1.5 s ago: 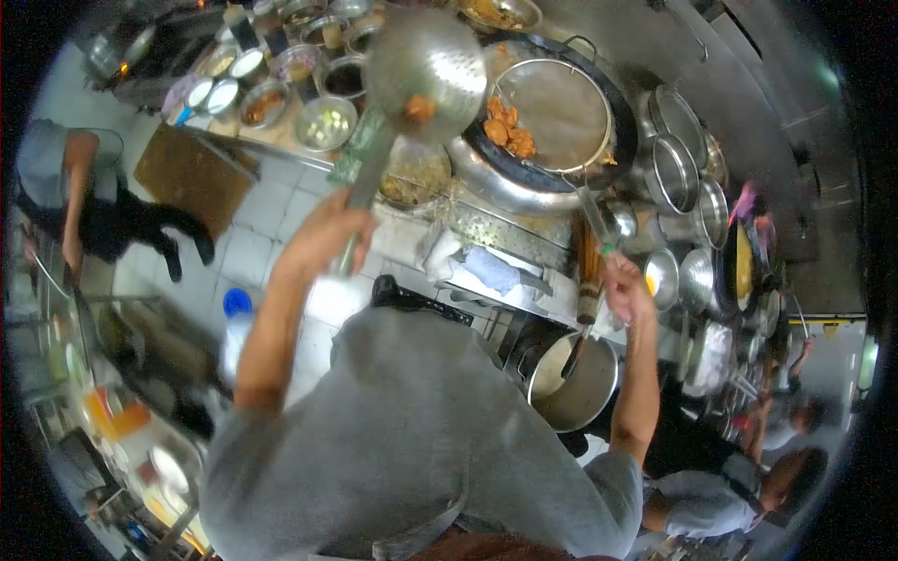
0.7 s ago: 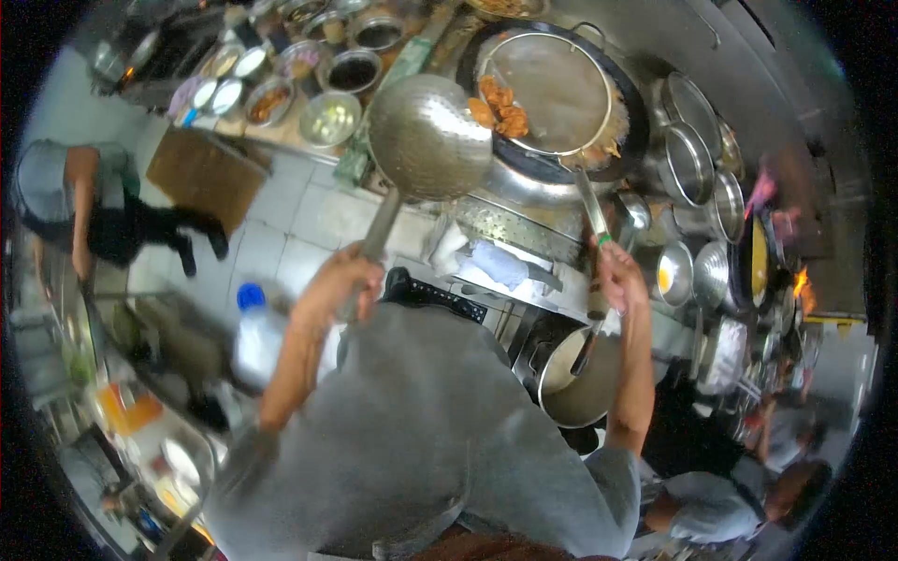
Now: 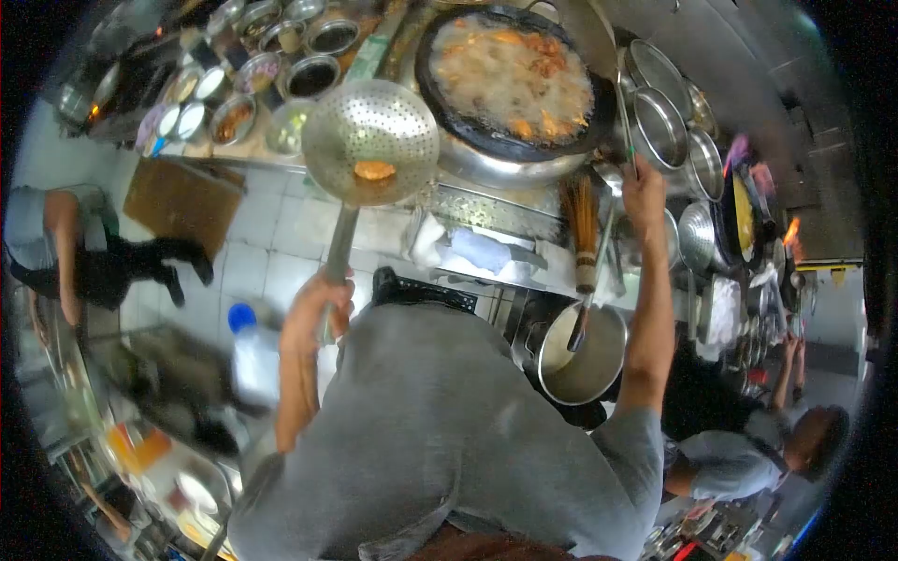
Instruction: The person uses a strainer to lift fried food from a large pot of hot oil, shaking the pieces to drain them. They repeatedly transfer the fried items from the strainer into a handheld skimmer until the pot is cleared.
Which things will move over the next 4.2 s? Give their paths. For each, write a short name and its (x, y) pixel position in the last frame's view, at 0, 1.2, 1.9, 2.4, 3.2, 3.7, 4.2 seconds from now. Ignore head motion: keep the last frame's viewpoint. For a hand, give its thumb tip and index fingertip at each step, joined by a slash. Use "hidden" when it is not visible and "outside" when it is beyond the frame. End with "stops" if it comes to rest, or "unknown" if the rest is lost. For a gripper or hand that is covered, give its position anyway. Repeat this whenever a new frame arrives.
perforated metal skimmer: (370, 143) (379, 138) (353, 116) (360, 105) (365, 114) (374, 121) (389, 129)
wire mesh strainer with green-banded handle: (596, 31) outside (488, 51) (523, 58) (523, 45) (501, 50) (487, 51)
bunch of fried chicken pieces: (373, 170) (373, 157) (352, 129) (358, 117) (362, 127) (375, 135) (390, 143)
left hand: (344, 290)/(350, 273) (345, 280)/(354, 264) (306, 244)/(317, 230) (295, 232)/(311, 219) (301, 240)/(316, 229) (333, 269)/(345, 251) (357, 276)/(366, 259)
right hand: (627, 162)/(625, 155) (587, 170)/(579, 164) (588, 216)/(587, 229) (580, 199)/(568, 191) (578, 244)/(569, 251) (585, 210)/(573, 201) (589, 205)/(582, 205)

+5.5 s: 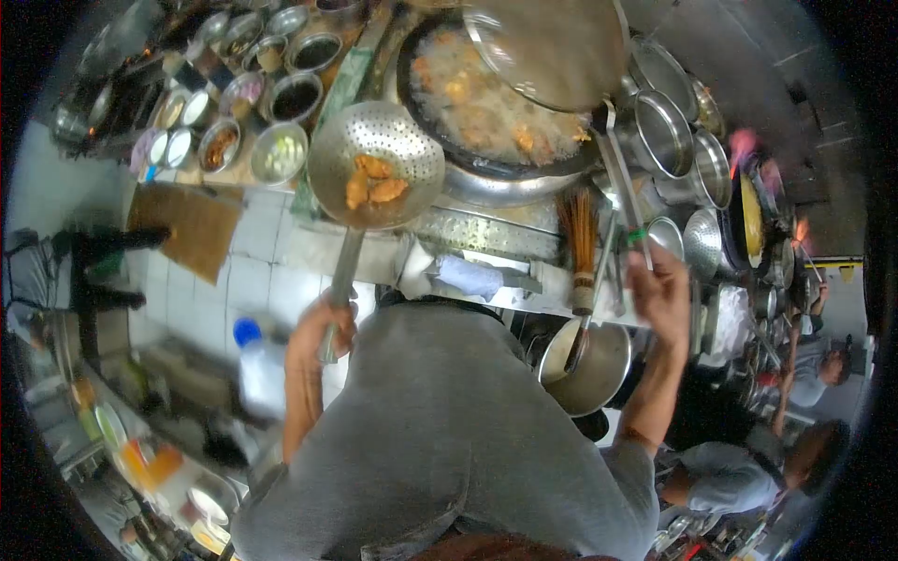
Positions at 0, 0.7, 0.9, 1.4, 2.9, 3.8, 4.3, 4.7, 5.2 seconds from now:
perforated metal skimmer: (376, 165) (350, 157) (348, 156) (334, 152) (362, 105) (326, 111) (327, 110) (333, 106) (346, 114)
wire mesh strainer with green-banded handle: (547, 39) (622, 55) (604, 53) (565, 91) (580, 62) (539, 45) (576, 78) (541, 115) (560, 99)
bunch of fried chicken pieces: (373, 182) (352, 171) (349, 171) (336, 166) (363, 120) (327, 126) (329, 124) (335, 122) (347, 129)
left hand: (343, 312)/(353, 294) (333, 313)/(340, 294) (329, 311)/(336, 294) (319, 318)/(324, 291) (329, 280)/(336, 256) (311, 285)/(319, 259) (312, 281)/(318, 257) (314, 276)/(321, 253) (325, 295)/(329, 271)
right hand: (632, 257)/(626, 240) (656, 227)/(650, 222) (636, 188)/(632, 193) (617, 209)/(609, 204) (605, 225)/(599, 233) (605, 237)/(597, 241) (616, 208)/(610, 206) (632, 233)/(615, 227) (613, 250)/(602, 247)

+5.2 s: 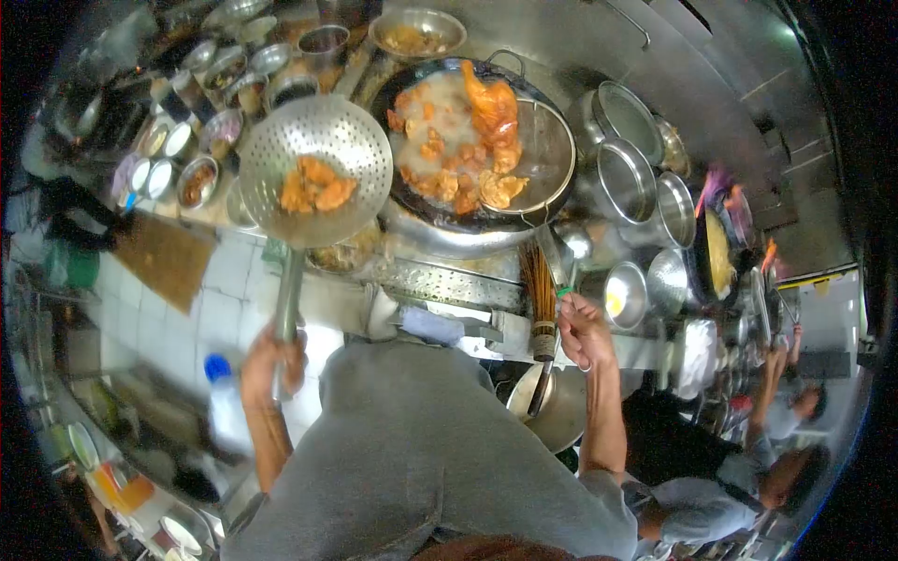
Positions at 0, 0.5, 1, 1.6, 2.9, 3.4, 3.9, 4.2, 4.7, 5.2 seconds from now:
perforated metal skimmer: (316, 171) (313, 194) (326, 190) (319, 209) (331, 231) (317, 235) (332, 240) (335, 249) (318, 234) (316, 211)
wire mesh strainer with green-banded handle: (521, 156) (552, 159) (548, 146) (535, 173) (481, 131) (475, 133) (455, 133) (443, 117) (611, 78) (587, 87)
bunch of fried chicken pieces: (316, 187) (314, 209) (325, 206) (317, 223) (330, 248) (315, 251) (330, 256) (340, 258) (326, 242) (326, 218)
left hand: (293, 345)/(297, 322) (297, 367)/(301, 343) (301, 371)/(308, 343) (301, 384)/(308, 358) (323, 399)/(330, 376) (318, 393)/(322, 369) (330, 389)/(333, 368) (336, 396)/(339, 373) (322, 382)/(327, 362) (316, 373)/(317, 345)
right hand: (569, 302)/(559, 299) (592, 302)/(583, 297) (593, 300)/(589, 302) (602, 310)/(585, 309) (570, 268)/(559, 263) (564, 276)/(550, 263) (569, 305)/(557, 298) (564, 312)/(551, 303) (644, 244)/(638, 254) (628, 225)/(624, 223)

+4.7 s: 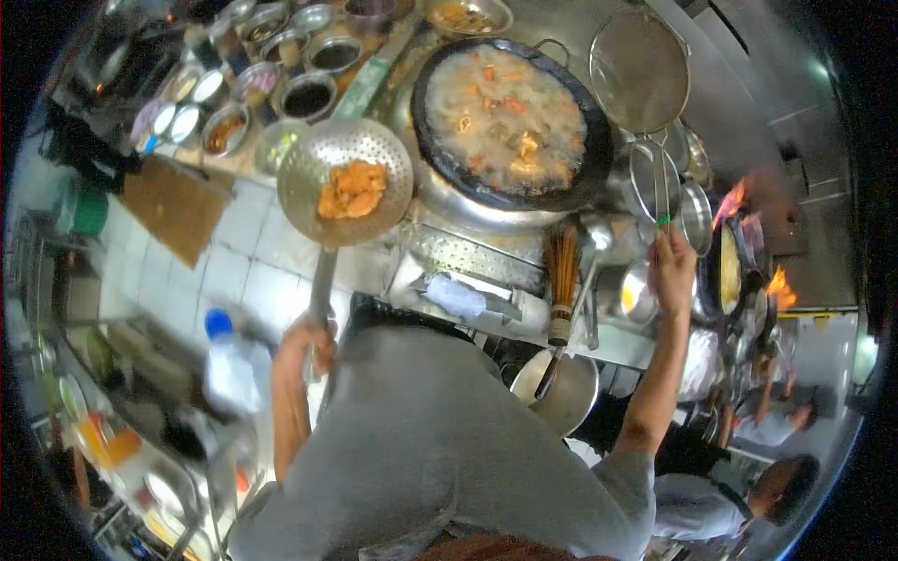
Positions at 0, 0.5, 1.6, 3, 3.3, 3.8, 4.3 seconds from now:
perforated metal skimmer: (345, 181) (348, 156) (349, 150) (322, 142) (320, 145) (323, 141) (334, 144)
wire mesh strainer with green-banded handle: (640, 73) (616, 85) (565, 138) (493, 105) (511, 72) (538, 135) (498, 114)
bunch of fried chicken pieces: (352, 191) (357, 165) (355, 160) (328, 152) (326, 158) (327, 151) (339, 155)
left hand: (324, 334)/(331, 316) (320, 321)/(325, 293) (307, 311)/(316, 287) (299, 317)/(307, 293) (295, 321)/(303, 297) (288, 303)/(297, 280) (293, 306)/(305, 282)
right hand: (662, 230)/(654, 240) (645, 219)/(641, 217) (600, 286)/(592, 278) (600, 271)/(595, 261) (593, 285)/(588, 276) (584, 341)/(584, 324) (570, 293)/(567, 303)

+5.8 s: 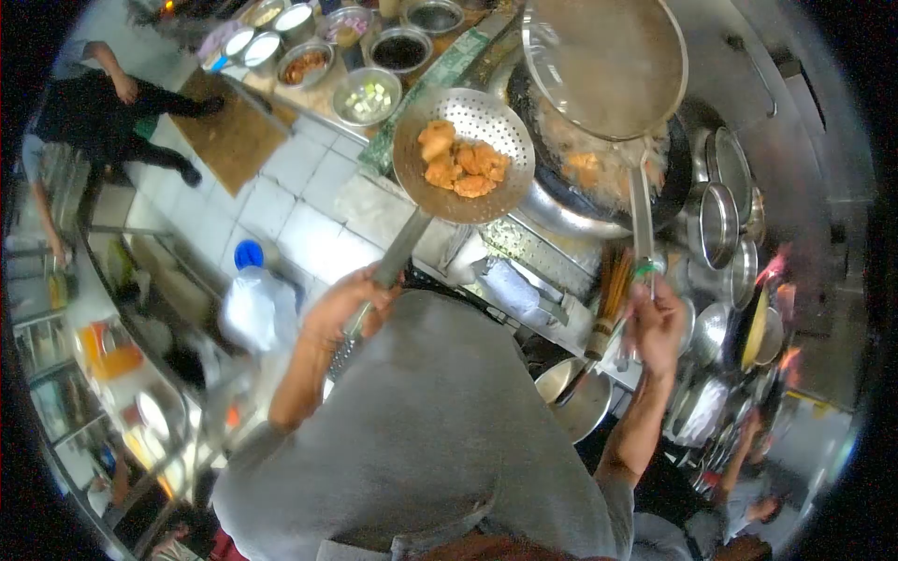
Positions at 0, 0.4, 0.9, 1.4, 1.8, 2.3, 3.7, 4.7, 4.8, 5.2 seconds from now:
perforated metal skimmer: (463, 156) (448, 148) (449, 153) (450, 152) (449, 153) (451, 154) (437, 148) (446, 140) (444, 145) (433, 147)
wire mesh strainer with green-banded handle: (605, 58) (707, 115) (678, 101) (667, 131) (645, 132) (676, 148) (672, 149) (636, 123) (628, 117) (627, 125)
bunch of fried chicken pieces: (463, 160) (449, 152) (448, 157) (448, 160) (446, 159) (450, 160) (434, 154) (445, 146) (443, 149) (432, 153)
left hand: (386, 296)/(401, 278) (386, 281)/(396, 265) (385, 265)/(392, 256) (380, 267)/(386, 261) (381, 264)/(389, 255) (380, 272)/(391, 260) (374, 293)/(383, 275) (370, 299)/(380, 278) (371, 304)/(382, 282) (366, 307)/(377, 285)
right hand: (640, 285)/(629, 286) (703, 271)/(705, 266) (702, 234)/(698, 233) (710, 247)/(706, 250) (669, 252)/(660, 246) (664, 276)/(654, 268) (665, 264)/(660, 271) (619, 309)/(610, 310) (616, 312)/(607, 307) (624, 326)/(614, 327)

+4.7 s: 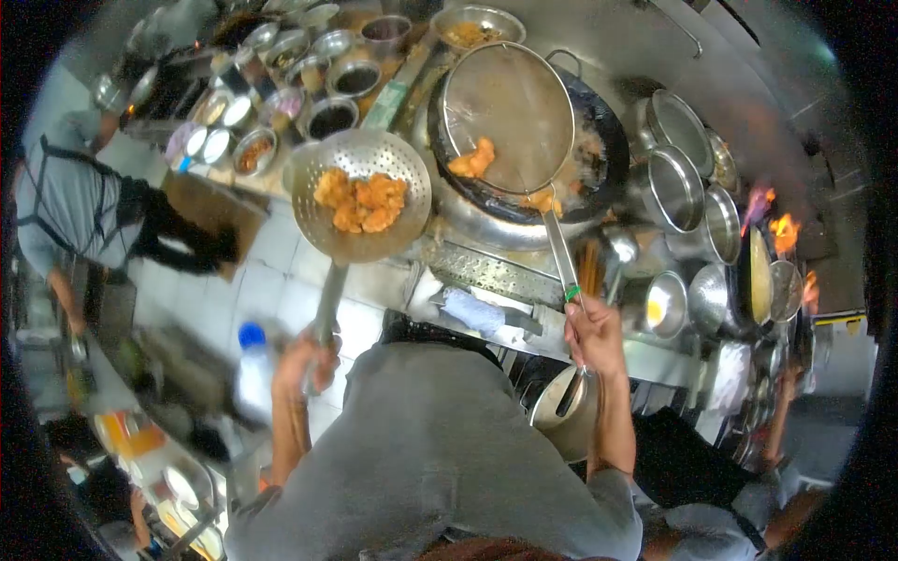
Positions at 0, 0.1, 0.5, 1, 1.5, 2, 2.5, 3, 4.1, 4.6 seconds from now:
perforated metal skimmer: (361, 195) (360, 200) (354, 204) (358, 200) (393, 217) (373, 207) (329, 171) (292, 196) (244, 183) (251, 187)
wire mesh strainer with green-banded handle: (508, 118) (501, 115) (508, 123) (519, 117) (507, 125) (565, 98) (581, 92) (585, 94) (348, 136) hidden
bunch of fried chicken pieces: (361, 201) (360, 204) (355, 209) (358, 205) (402, 223) (383, 211) (339, 175) (293, 203) (246, 191) (254, 195)
left hand: (326, 349)/(335, 329) (327, 353)/(336, 333) (327, 357)/(335, 336) (326, 355)/(335, 332) (340, 363)/(357, 340) (331, 365)/(348, 340) (308, 352)/(320, 321) (279, 348)/(290, 328) (245, 355)/(262, 320) (247, 358)/(268, 319)
right hand: (570, 306)/(563, 309) (569, 309)/(559, 306) (580, 321)/(571, 324) (598, 333)/(593, 342) (588, 329)/(584, 335) (610, 295)/(602, 303) (616, 268)/(612, 277) (617, 247)/(625, 233) (296, 221)/(287, 207) (314, 192)/(317, 186)

